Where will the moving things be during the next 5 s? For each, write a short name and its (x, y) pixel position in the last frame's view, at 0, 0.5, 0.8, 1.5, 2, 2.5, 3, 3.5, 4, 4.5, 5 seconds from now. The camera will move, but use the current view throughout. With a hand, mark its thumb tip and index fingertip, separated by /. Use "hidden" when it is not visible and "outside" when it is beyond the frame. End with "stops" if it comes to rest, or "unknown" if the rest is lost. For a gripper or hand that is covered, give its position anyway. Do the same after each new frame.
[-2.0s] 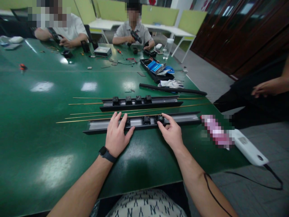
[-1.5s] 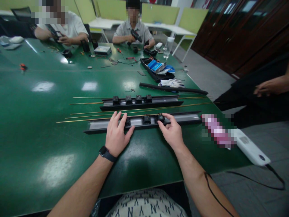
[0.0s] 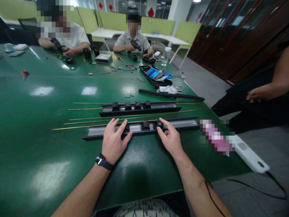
thin brass rod: (107, 124) (107, 124) (106, 124) (110, 124) (111, 124) (112, 124) (113, 124) (115, 124) (117, 124) stops

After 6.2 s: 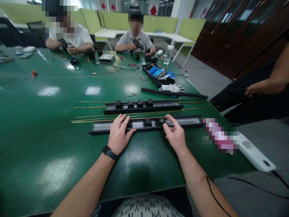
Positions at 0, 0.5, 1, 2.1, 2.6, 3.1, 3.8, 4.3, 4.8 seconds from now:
right hand: (164, 123)/(167, 115) (164, 123)/(167, 115) (164, 123)/(167, 115) (172, 114)/(170, 113) unknown

